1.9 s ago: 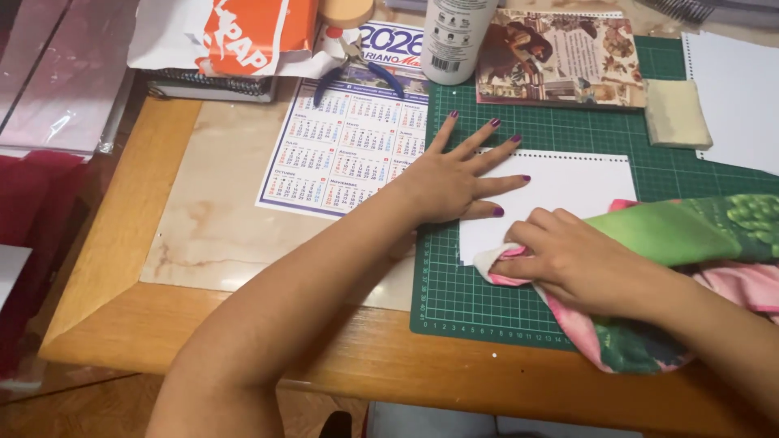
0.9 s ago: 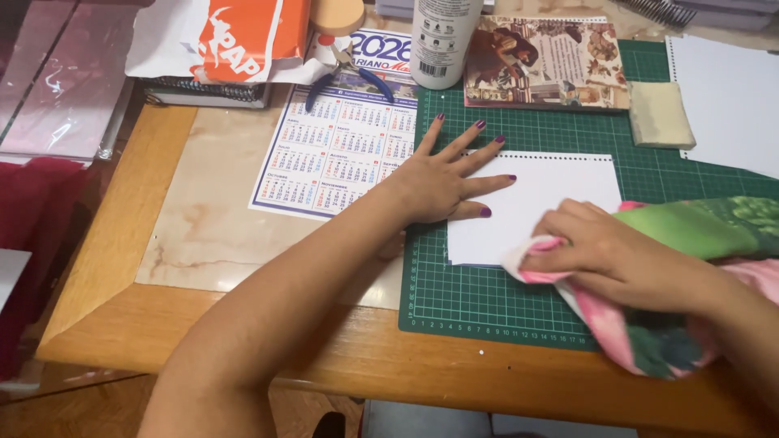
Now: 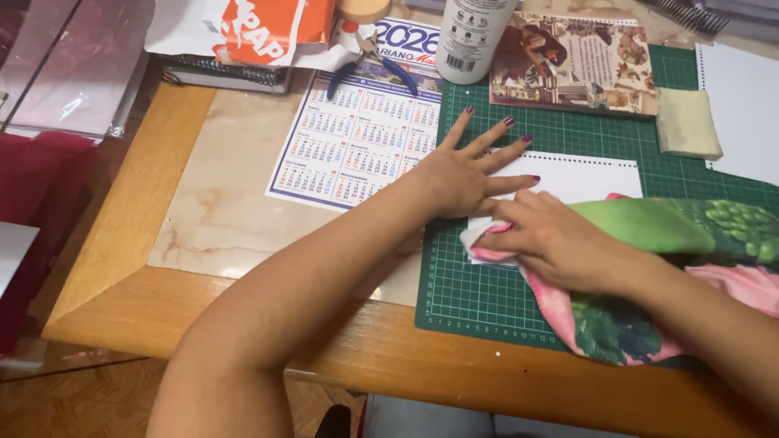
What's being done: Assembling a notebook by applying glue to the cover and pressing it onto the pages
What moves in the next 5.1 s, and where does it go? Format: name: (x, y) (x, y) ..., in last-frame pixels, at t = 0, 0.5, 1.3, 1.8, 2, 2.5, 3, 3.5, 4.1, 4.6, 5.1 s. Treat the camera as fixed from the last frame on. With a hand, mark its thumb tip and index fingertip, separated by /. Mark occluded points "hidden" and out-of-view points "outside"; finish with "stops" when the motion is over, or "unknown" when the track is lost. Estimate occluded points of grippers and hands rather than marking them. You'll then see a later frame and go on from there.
blue notebook cover with white lining: (562, 189) (555, 206) (504, 207) (554, 217) stops
pink and green cloth: (651, 249) (677, 265) (613, 195) (695, 188) (758, 181) outside outside outside outside outside outside
left hand: (516, 208)/(533, 178) (516, 216)/(541, 177) (530, 284)/(528, 240) (501, 254)/(525, 224) (485, 230)/(496, 187) (509, 218)/(489, 155) (507, 217)/(485, 156) (501, 221)/(484, 151) (500, 222)/(484, 152) (500, 227)/(484, 147) (495, 194)/(495, 148)
right hand: (498, 250)/(475, 244) (547, 287)/(511, 294) (502, 182)/(474, 176) (666, 134)/(642, 109) unknown

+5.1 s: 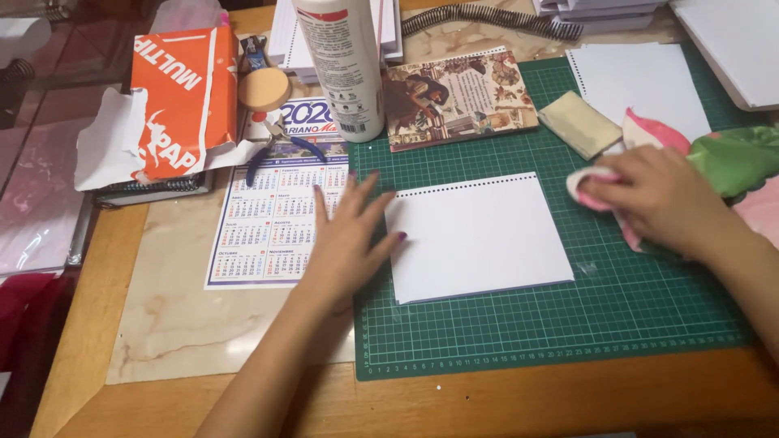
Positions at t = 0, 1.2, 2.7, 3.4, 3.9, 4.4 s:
blue notebook cover with white lining: (475, 237) (475, 237) (468, 155) (541, 81) (504, 135) (418, 137)
pink and green cloth: (724, 176) (776, 214) (776, 214) (776, 214) (776, 214) outside
left hand: (403, 234)/(394, 192) (390, 213)/(375, 178) (403, 203)/(414, 195) (400, 197)/(395, 197) (424, 199)/(443, 193) (424, 207)/(415, 176)
right hand: (594, 189)/(593, 200) (550, 204)/(547, 157) (539, 131)/(542, 73) (628, 78)/(637, 19) (587, 106)/(585, 36) (604, 203)/(612, 208)

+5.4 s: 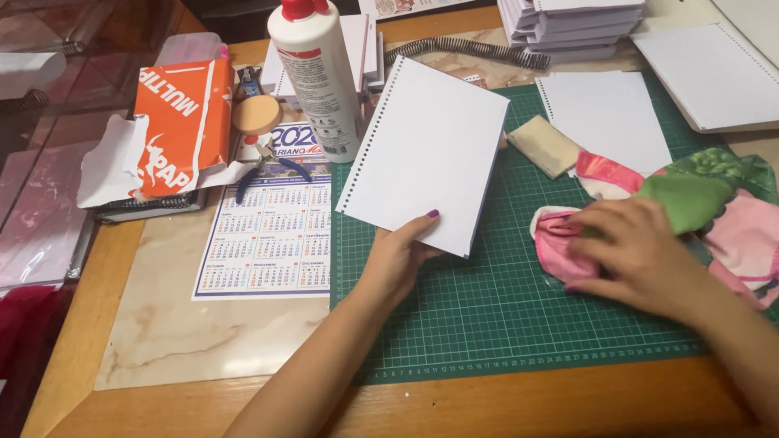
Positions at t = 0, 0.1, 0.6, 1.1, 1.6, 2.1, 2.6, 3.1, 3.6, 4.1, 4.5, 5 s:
blue notebook cover with white lining: (424, 156) (428, 156) (458, 154) (443, 145) (431, 133) (437, 134) (448, 126) (475, 173) (500, 140) (497, 137) (494, 134) (477, 109)
pink and green cloth: (688, 213) (686, 216) (682, 209) (663, 202) (664, 204) (665, 209) (667, 216) (680, 226) (680, 226) (680, 226) (680, 226) (644, 224)
left hand: (435, 215)/(425, 191) (439, 217)/(431, 196) (479, 212)/(468, 191) (464, 209)/(456, 188) (457, 208)/(449, 187) (462, 206)/(453, 182) (451, 207)/(444, 180) (430, 232)/(438, 209) (428, 213)/(440, 207) (421, 203)/(431, 207) (420, 202)/(431, 204) (406, 192)/(419, 187)
right hand: (572, 287)/(573, 245) (552, 284)/(557, 245) (539, 188)/(535, 184) (527, 223)/(504, 221) (557, 219)/(541, 211) (539, 245)/(513, 249) (575, 193)/(545, 185) (592, 173)/(582, 139) (590, 176)/(600, 161) (608, 157)/(590, 155) (613, 154)/(595, 153) (667, 130)/(646, 195)

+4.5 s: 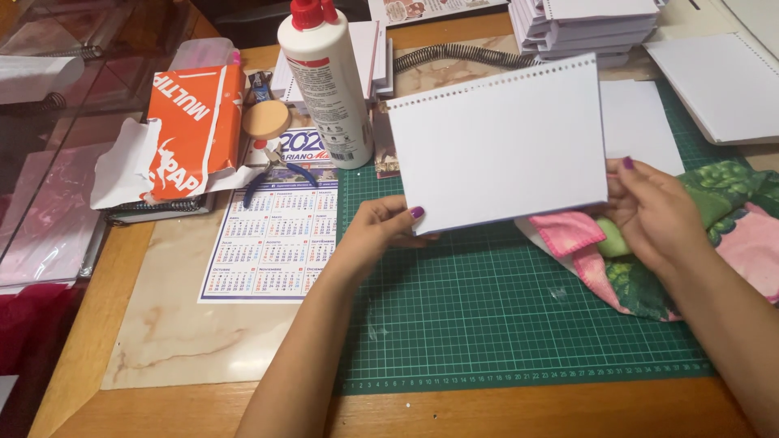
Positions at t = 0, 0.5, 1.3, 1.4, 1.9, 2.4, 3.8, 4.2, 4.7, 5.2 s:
blue notebook cover with white lining: (499, 145) (481, 120) (486, 142) (498, 185) (503, 230) (509, 214) (491, 198) (511, 168) (508, 126) (553, 124)
pink and green cloth: (694, 243) (650, 240) (591, 236) stops
black spiral binding coil: (470, 52) (470, 52) (470, 52) (470, 52) (470, 52) (470, 52) (470, 52) (470, 52) (470, 52) (489, 45)
left hand: (422, 212)/(434, 213) (408, 201)/(422, 196) (397, 203)/(401, 210) (397, 206)/(405, 201) (388, 202)/(393, 164) (401, 210)/(406, 200) (412, 207)/(417, 215) (411, 188)/(419, 210) (416, 140)/(426, 160) (449, 68)/(455, 53)
right hand: (621, 166)/(603, 164) (676, 145)/(653, 210) (619, 180)/(607, 142) (600, 197)/(595, 153) (583, 204)/(567, 190) (587, 211)/(579, 202) (574, 208)/(559, 184) (588, 199)/(571, 159) (584, 144)/(573, 115) (631, 131)/(614, 107)

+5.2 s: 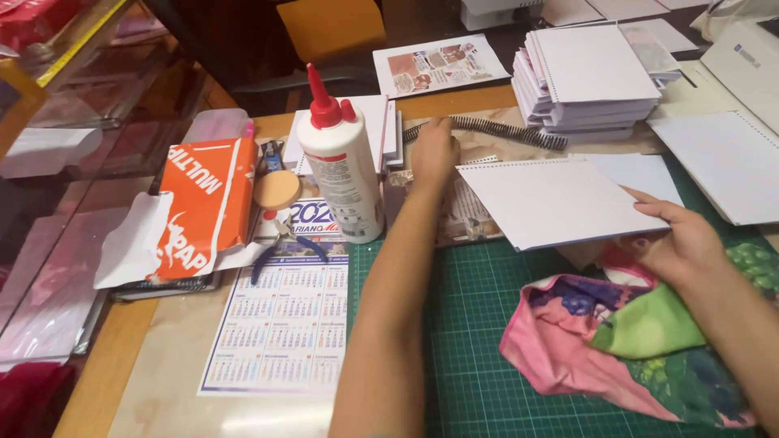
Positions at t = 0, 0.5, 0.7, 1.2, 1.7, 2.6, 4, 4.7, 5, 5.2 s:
blue notebook cover with white lining: (557, 201) (510, 155) (493, 133) (478, 125) (461, 119) (452, 118) (460, 124) stops
pink and green cloth: (645, 335) (645, 335) (645, 335) (645, 335) (645, 335) (645, 335) (649, 342) (683, 338) (692, 342) (716, 332)
black spiral binding coil: (489, 127) (430, 130) (411, 132) (475, 161) (468, 150) (480, 154) stops
left hand: (450, 143)/(456, 129) (451, 126)/(445, 104) (453, 136)/(441, 110) (472, 169)/(446, 156) (456, 167)/(446, 161) (466, 168)/(448, 158) (498, 277)/(482, 290) (611, 292)/(611, 286) (584, 289)/(600, 277) (496, 284)/(514, 266)
right hand: (638, 214)/(618, 187) (589, 163)/(576, 147) (561, 139)/(555, 119) (535, 123)/(537, 105) (512, 109)/(517, 103) (451, 140)/(451, 138) (580, 284)/(568, 274) (600, 234)/(591, 233) (597, 274)/(578, 256) (573, 337)/(551, 322)

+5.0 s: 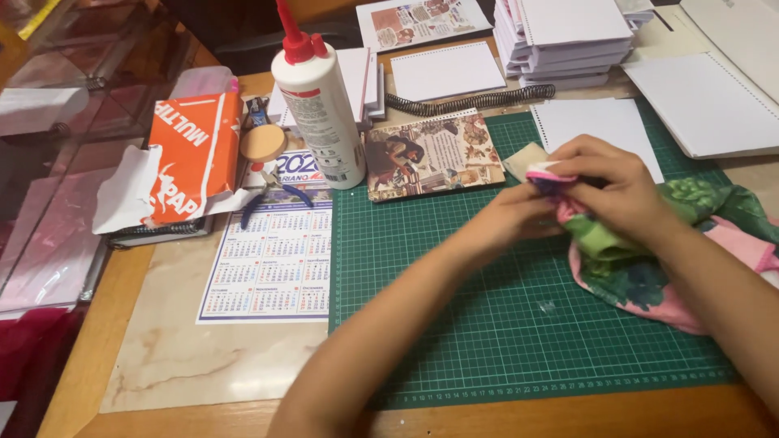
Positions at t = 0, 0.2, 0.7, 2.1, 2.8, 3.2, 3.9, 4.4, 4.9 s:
pink and green cloth: (645, 249) (666, 238) (664, 245) (638, 252) (524, 263) (536, 268) (604, 250) (726, 188) (718, 191)
left hand: (551, 206)/(566, 195) (471, 206)/(489, 191) (474, 261)/(475, 222) (460, 254)/(469, 217) (381, 242)/(386, 215) (381, 243)/(387, 215) (383, 238)/(389, 218) (431, 222)/(413, 223) (431, 203)/(430, 165)
right hand: (562, 189)/(543, 172) (540, 250)/(519, 234) (576, 327)/(546, 307) (542, 321)/(503, 314) (392, 338)/(372, 338) (420, 343)/(398, 340) (597, 271)/(593, 232) (735, 233)/(714, 186) (527, 202)/(525, 162)

